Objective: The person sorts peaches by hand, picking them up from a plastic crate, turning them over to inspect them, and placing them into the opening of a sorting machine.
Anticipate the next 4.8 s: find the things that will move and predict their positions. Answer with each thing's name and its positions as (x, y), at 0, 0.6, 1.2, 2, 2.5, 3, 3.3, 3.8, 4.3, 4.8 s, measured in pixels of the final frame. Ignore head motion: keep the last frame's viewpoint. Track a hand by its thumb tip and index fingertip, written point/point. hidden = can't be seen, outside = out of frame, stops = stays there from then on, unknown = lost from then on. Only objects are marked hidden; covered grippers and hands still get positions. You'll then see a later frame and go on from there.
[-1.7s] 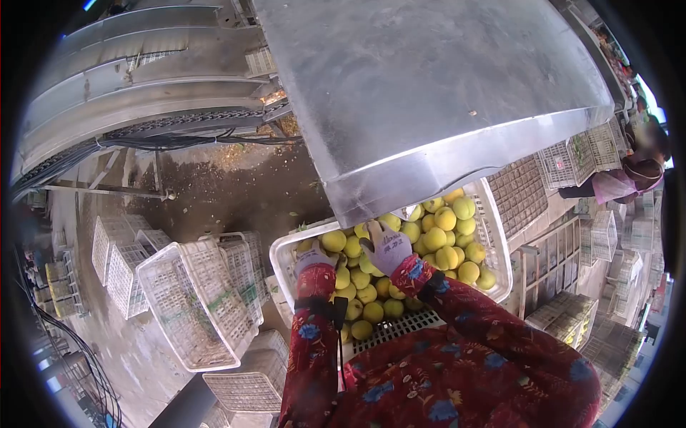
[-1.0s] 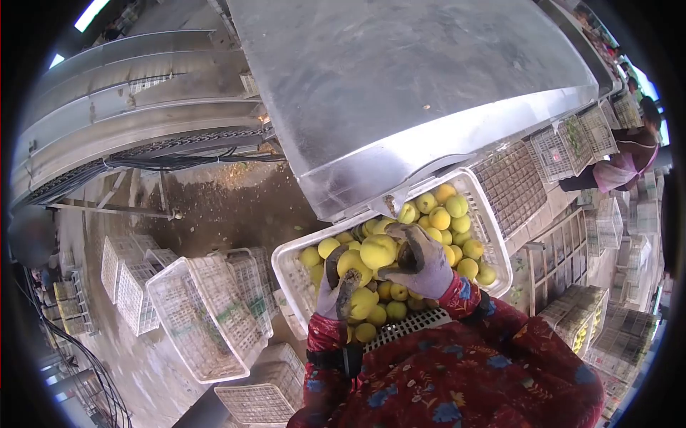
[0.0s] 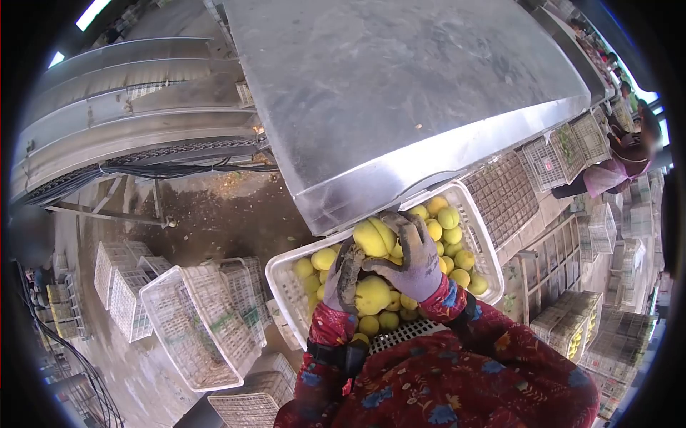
yellow peach: (371, 294) (349, 253) hidden hidden hidden hidden hidden hidden hidden hidden
yellow peach: hidden hidden hidden (358, 274) (349, 269) (369, 243) hidden hidden hidden hidden
yellow peach: hidden hidden hidden (329, 270) (316, 261) (328, 259) (341, 259) (371, 232) hidden hidden
left hand: (362, 264)/(359, 239) (325, 264)/(349, 243) (348, 265)/(327, 249) (369, 290)/(343, 262) (368, 289)/(335, 253) (371, 268)/(343, 247) (350, 273)/(323, 243) (337, 273)/(328, 247) (347, 294)/(331, 277) (338, 297)/(332, 263)
right hand: (368, 262)/(389, 218) (362, 287)/(371, 244) (392, 236)/(400, 220) (400, 292)/(414, 240) (385, 239)/(408, 198) (371, 268)/(386, 229) (387, 214)/(392, 186) (373, 249)/(383, 213) (378, 284)/(378, 260) (377, 301)/(372, 255)

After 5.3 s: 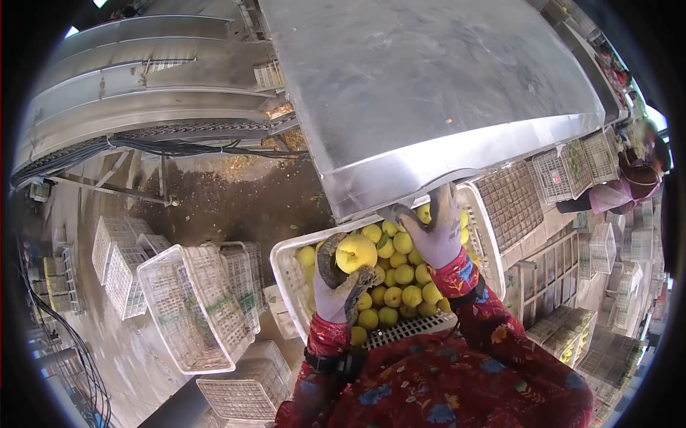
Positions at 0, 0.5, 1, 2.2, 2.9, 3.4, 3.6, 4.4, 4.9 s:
yellow peach: hidden hidden hidden hidden (367, 291) (389, 260) hidden hidden hidden
yellow peach: hidden hidden hidden hidden hidden hidden hidden (383, 265) (403, 249)
left hand: (362, 272)/(342, 239) (343, 282)/(322, 257) (340, 280)/(333, 256) (356, 292)/(334, 254) (349, 245)/(361, 233) (355, 254)/(350, 229) (328, 261)/(316, 245) (358, 286)/(350, 262) (354, 284)/(339, 254)
right hand: (397, 216)/(421, 180) (385, 202)/(409, 174) (365, 264)/(350, 259) (402, 205)/(419, 176) (397, 209)/(405, 189) (382, 283)/(398, 236) (385, 216)/(402, 184) (384, 279)/(384, 250) (400, 274)/(419, 228)

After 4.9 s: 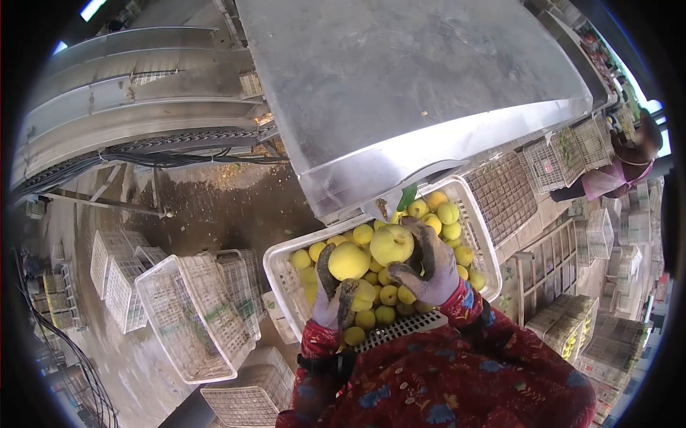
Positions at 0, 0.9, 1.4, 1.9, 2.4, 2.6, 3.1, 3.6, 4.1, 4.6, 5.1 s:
yellow peach: (361, 294) (357, 266) (381, 217) hidden hidden hidden hidden hidden hidden hidden hidden
yellow peach: hidden hidden hidden hidden (375, 250) (382, 232) hidden hidden hidden hidden hidden
yellow peach: hidden hidden hidden hidden (323, 254) (322, 256) (334, 264) (377, 265) hidden hidden hidden
yellow peach: hidden hidden hidden hidden hidden hidden hidden (343, 240) (339, 251) (359, 250) (374, 241)
yellow peach: hidden hidden hidden hidden hidden hidden hidden (352, 276) (344, 293) (353, 296) (352, 287)
left hand: (346, 284)/(329, 254) (332, 256)/(346, 237) (326, 255)/(333, 237) (332, 260)/(308, 248) (335, 257)/(308, 253) (328, 257)/(311, 255) (337, 275)/(327, 253) (382, 290)/(363, 243) (340, 276)/(324, 236) (343, 268)/(346, 236) (343, 259)/(344, 240)
right hand: (390, 271)/(406, 223) (379, 211)/(392, 181) (374, 237)/(390, 199) (358, 279)/(361, 253) (372, 277)/(369, 232) (373, 257)/(385, 210) (375, 214)/(391, 183) (384, 293)/(376, 245) (375, 202)/(395, 173) (372, 273)/(377, 234) (372, 272)/(385, 219)

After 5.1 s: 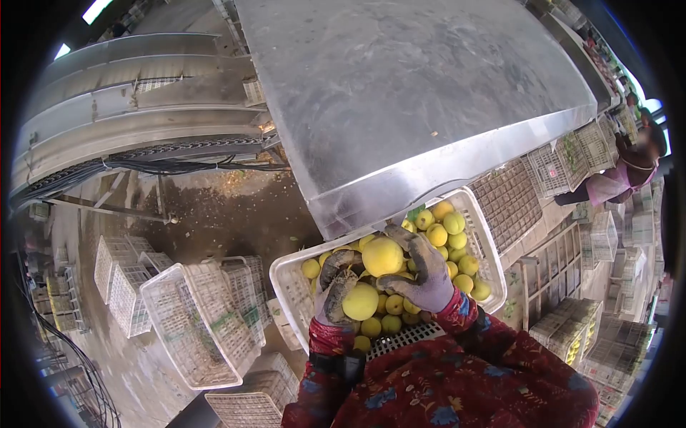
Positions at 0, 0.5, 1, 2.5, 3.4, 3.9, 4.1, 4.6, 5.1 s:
yellow peach: (359, 301) (346, 261) (399, 224) hidden hidden hidden hidden hidden hidden
yellow peach: hidden hidden hidden hidden hidden hidden hidden (365, 274) (381, 253)
left hand: (350, 274)/(351, 255) (314, 259)/(340, 242) (307, 270)/(318, 260) (357, 296)/(341, 251) (328, 269)/(322, 260) (369, 245)/(367, 240) (365, 257)/(366, 246) (367, 288)/(347, 251) (386, 278)/(362, 239)
right hand: (379, 288)/(392, 235) (384, 275)/(389, 227) (380, 227)/(405, 193) (391, 215)/(401, 187) (378, 213)/(395, 196) (394, 244)/(404, 226) (389, 259)/(401, 231) (395, 236)/(420, 210) (384, 280)/(398, 239)

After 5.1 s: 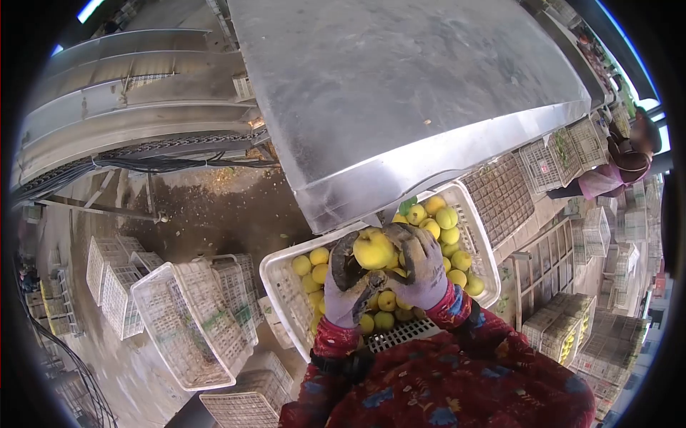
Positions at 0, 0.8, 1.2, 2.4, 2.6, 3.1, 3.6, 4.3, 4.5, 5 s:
yellow peach: hidden hidden (374, 272) (416, 209) hidden hidden hidden hidden hidden hidden
yellow peach with brown spot: hidden hidden hidden hidden hidden (363, 289) (348, 277) (365, 265) (379, 224) hidden
left hand: (378, 274)/(353, 234) (407, 282)/(391, 259) (367, 283)/(366, 256) (396, 284)/(388, 265) (409, 312)/(409, 284) (362, 302)/(364, 276) (342, 297)/(336, 256) (363, 288)/(346, 254) (345, 281)/(331, 247) (345, 312)/(338, 292)
right hand: (376, 276)/(391, 233) (414, 264)/(418, 239) (407, 290)/(413, 249) (397, 212)/(415, 186) (416, 262)/(427, 248) (401, 301)/(400, 259) (372, 211)/(395, 184) (369, 289)/(382, 247) (369, 245)/(388, 214) (394, 258)/(401, 237)

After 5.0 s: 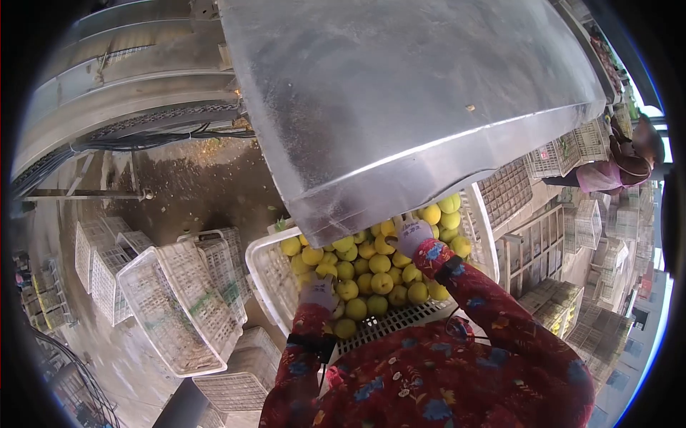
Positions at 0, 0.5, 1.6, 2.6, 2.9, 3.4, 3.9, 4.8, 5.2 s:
yellow peach: hidden (345, 282) (350, 260) hidden hidden hidden hidden hidden hidden
yellow peach: hidden hidden hidden hidden (370, 251) (397, 250) hidden hidden hidden
yellow peach: hidden hidden hidden hidden (338, 257) (349, 276) (349, 266) hidden hidden
left hand: (338, 298)/(330, 276) (350, 296)/(335, 259) (334, 278)/(323, 245) (356, 246)/(337, 223) (338, 262)/(334, 242) (363, 300)/(332, 251) (344, 299)/(326, 243) (355, 246)/(345, 237) (319, 277)/(343, 247)
right hand: (391, 242)/(399, 219) (380, 307)/(386, 257) (386, 204)/(416, 168) (385, 248)/(377, 237) (379, 266)/(376, 235) (387, 285)/(413, 226) (376, 291)/(387, 248) (391, 250)/(387, 234) (389, 280)/(382, 237)

